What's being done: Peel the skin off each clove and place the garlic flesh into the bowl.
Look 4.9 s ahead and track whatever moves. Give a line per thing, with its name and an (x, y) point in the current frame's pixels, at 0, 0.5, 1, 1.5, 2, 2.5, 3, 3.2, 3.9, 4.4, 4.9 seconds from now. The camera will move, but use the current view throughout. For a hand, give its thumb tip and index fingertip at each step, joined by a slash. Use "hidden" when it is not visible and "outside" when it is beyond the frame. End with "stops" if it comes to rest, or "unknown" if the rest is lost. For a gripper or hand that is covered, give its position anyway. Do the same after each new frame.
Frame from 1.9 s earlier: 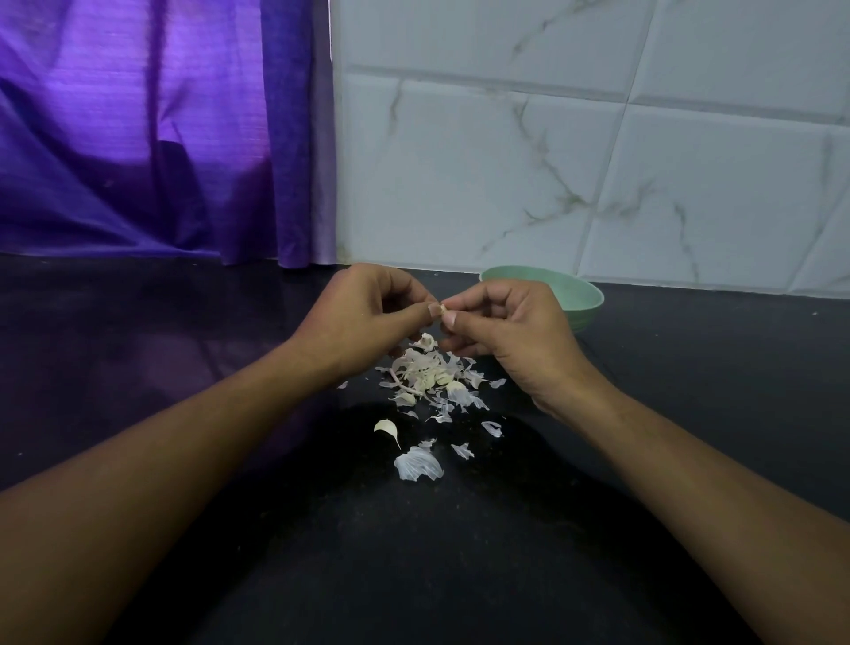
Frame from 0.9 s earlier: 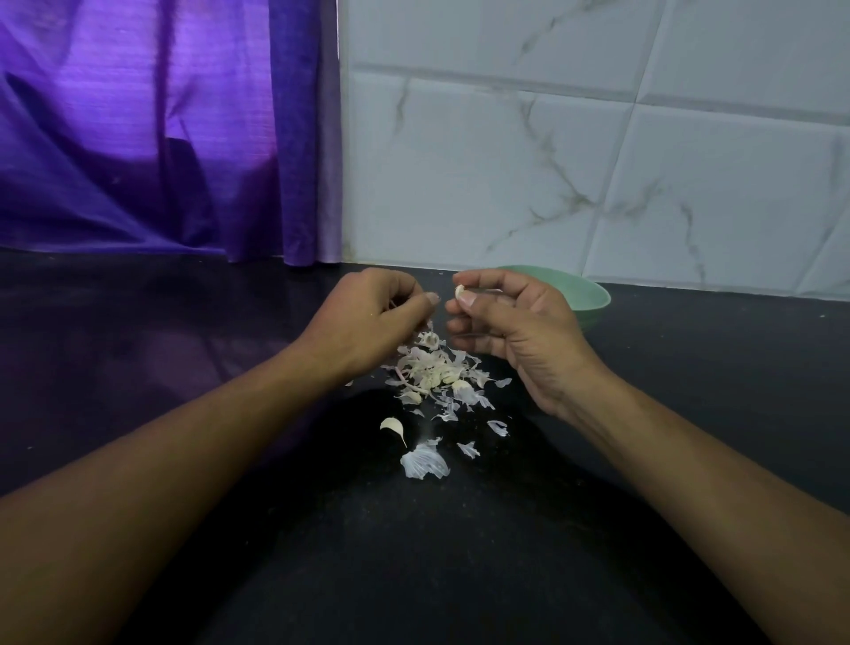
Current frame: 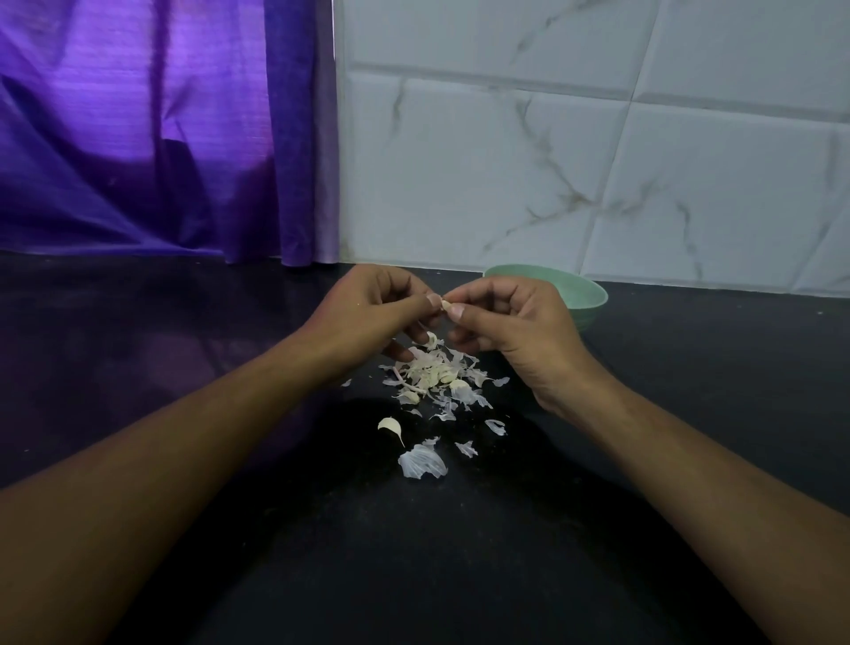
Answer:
small garlic clove: (445, 305) (444, 311) (442, 307) (468, 267) (455, 286) (449, 297) (444, 303) (442, 302) (445, 305) (444, 307) (447, 300)
left hand: (435, 301)/(429, 318) (434, 306)/(433, 320) (435, 309)/(428, 322) (421, 301)/(428, 325) (435, 317)/(414, 309) (440, 294)/(437, 305) (434, 301)/(432, 310) (431, 300)/(431, 312) (437, 299)/(437, 309) (435, 303)/(434, 312) (438, 297)/(435, 316)
right hand: (454, 313)/(450, 306) (452, 315)/(448, 310) (446, 318)/(445, 308) (475, 274)/(464, 273) (457, 300)/(459, 290) (454, 304)/(449, 297) (454, 310)/(444, 308) (450, 311)/(441, 304) (453, 312)/(452, 305) stops

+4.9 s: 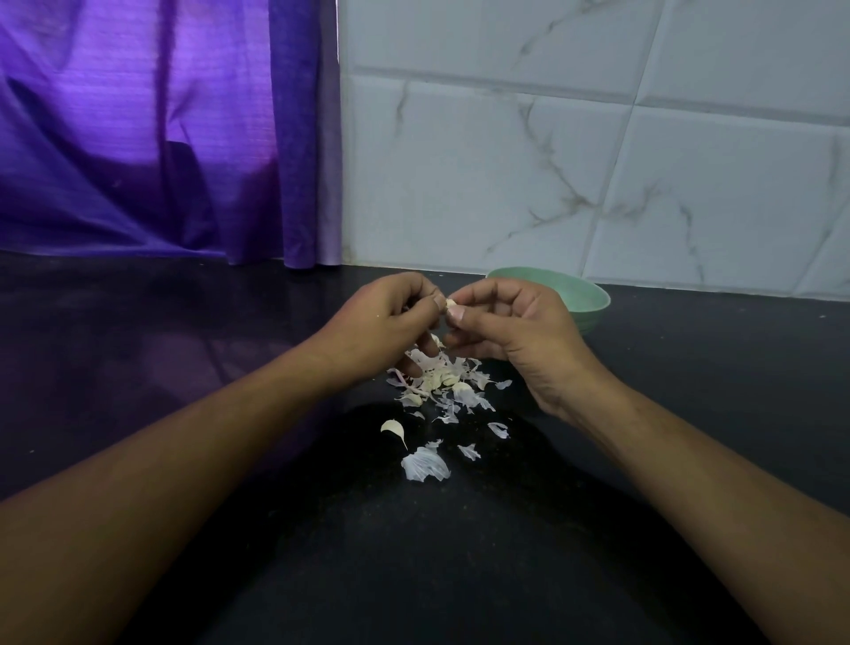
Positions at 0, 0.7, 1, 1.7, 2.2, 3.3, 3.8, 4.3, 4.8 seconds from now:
small garlic clove: (450, 303) (467, 290) (459, 299) (453, 311) (457, 313) (451, 315) (455, 304) stops
left hand: (441, 300)/(438, 318) (441, 322)/(422, 321) (449, 306)/(446, 304) (444, 313)/(447, 315) (450, 313)/(451, 316) (428, 280)/(431, 299) (447, 303)/(436, 314) (445, 312)/(443, 309) (440, 308)/(441, 311)
right hand: (452, 316)/(451, 308) (469, 296)/(461, 287) (466, 302)/(457, 295) (460, 312)/(451, 311) (457, 307)/(454, 316) (457, 319)/(453, 312) (461, 312)/(459, 305) (459, 317)/(459, 311) (456, 315)/(453, 313)

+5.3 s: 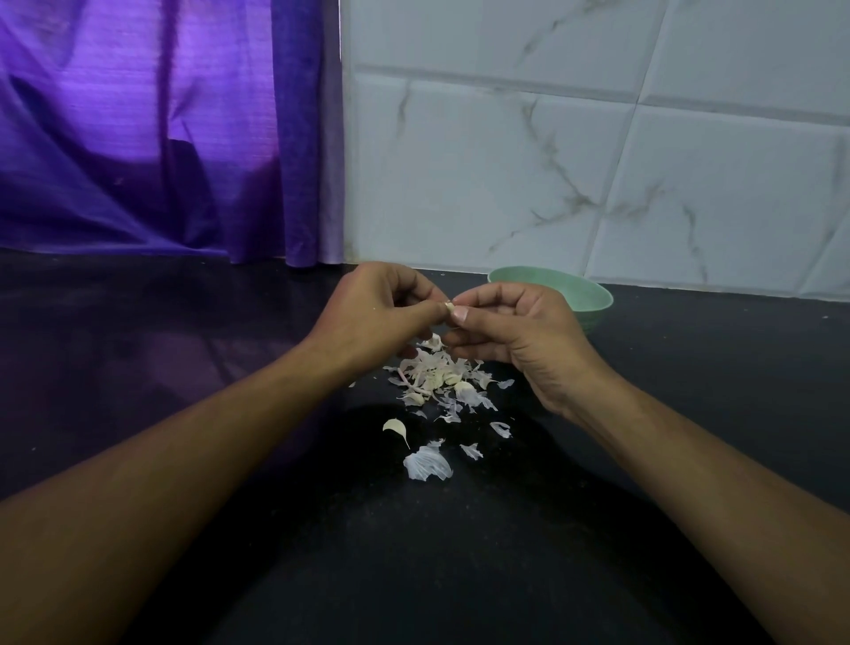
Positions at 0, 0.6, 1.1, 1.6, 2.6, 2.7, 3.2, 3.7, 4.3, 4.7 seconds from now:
small garlic clove: (449, 306) (452, 310) (449, 312) (474, 288) hidden hidden hidden hidden hidden hidden
pale garlic clove: hidden hidden hidden hidden hidden hidden hidden hidden (445, 362) (453, 340)
left hand: (443, 305)/(443, 310) (442, 308)/(443, 315) (443, 308)/(441, 319) (429, 305)/(431, 316) (425, 308)/(430, 311) (412, 300)/(428, 312) (438, 341)/(418, 335) (431, 356)/(428, 352) (422, 358)/(430, 349) (427, 340)/(431, 339)
right hand: (457, 318)/(455, 312) (458, 316)/(459, 312) (453, 320)/(450, 309) (479, 289)/(481, 281) (541, 249)/(533, 257) (497, 272)/(494, 281) (442, 369)/(451, 334) (455, 359)/(454, 366) (434, 375)/(443, 372) (455, 344)/(451, 340)

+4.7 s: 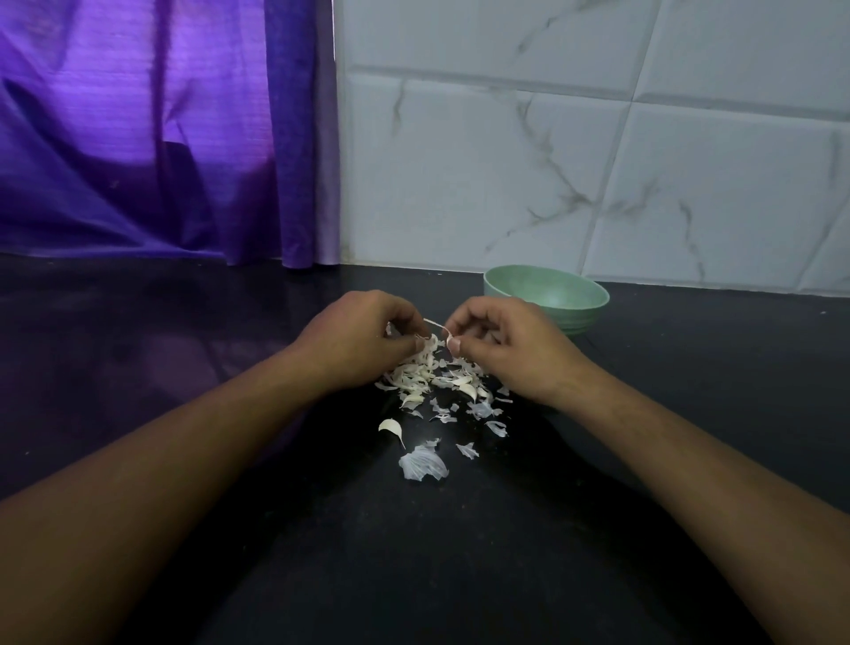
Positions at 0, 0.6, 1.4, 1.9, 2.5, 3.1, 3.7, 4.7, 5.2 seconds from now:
pale garlic clove: (449, 339) (446, 330) (452, 296) (461, 290) (451, 308) (446, 311) (447, 325) (449, 298) (451, 310)
left hand: (424, 340)/(427, 339) (441, 334)/(432, 335) (445, 297)/(444, 310) (439, 317)/(441, 332) (448, 330)/(415, 328) (439, 313)/(436, 308) (444, 327)/(444, 323) (444, 301)/(448, 295) (447, 314)/(448, 307)
right hand: (452, 344)/(447, 340) (445, 341)/(444, 332) (451, 316)/(442, 310) (469, 295)/(459, 295) (456, 317)/(455, 312) (452, 320)/(449, 319) (459, 335)/(453, 335) (454, 306)/(449, 310) (456, 318)/(449, 321)

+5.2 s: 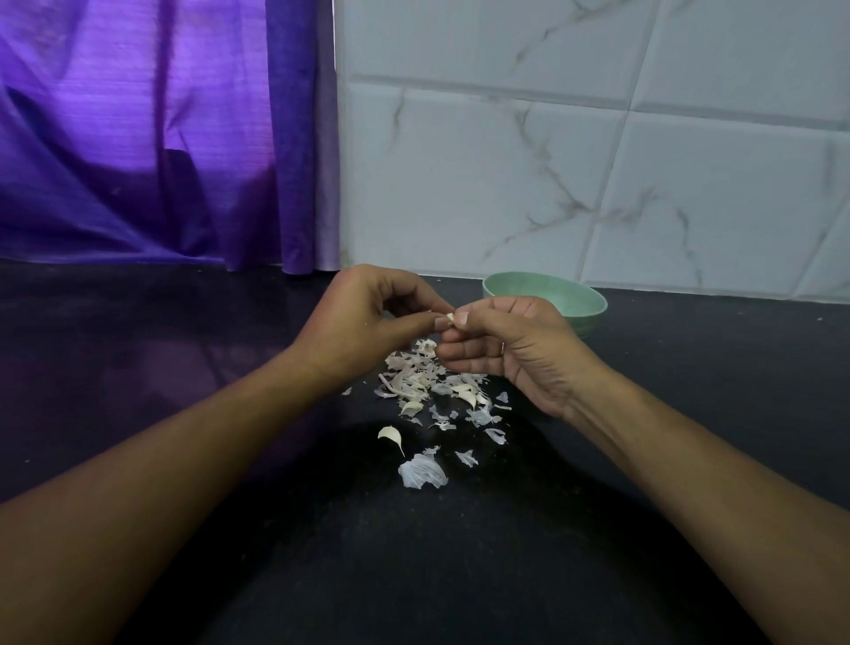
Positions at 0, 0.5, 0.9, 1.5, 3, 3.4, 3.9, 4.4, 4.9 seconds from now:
pale garlic clove: (450, 318) (453, 307) (444, 293) (447, 300) (446, 325) (446, 313) stops
left hand: (446, 322)/(447, 315) (446, 313)/(446, 307) (438, 297)/(438, 293) (441, 304)/(440, 301) (435, 326)/(433, 337) (434, 306)/(433, 333) (440, 319)/(436, 327) (445, 317)/(440, 329) (444, 324)/(444, 329)
right hand: (455, 325)/(448, 328) (458, 319)/(444, 322) (458, 312)/(448, 324) (451, 318)/(449, 307) (440, 337)/(450, 327) (450, 319)/(449, 315) (451, 325)/(452, 319) stops

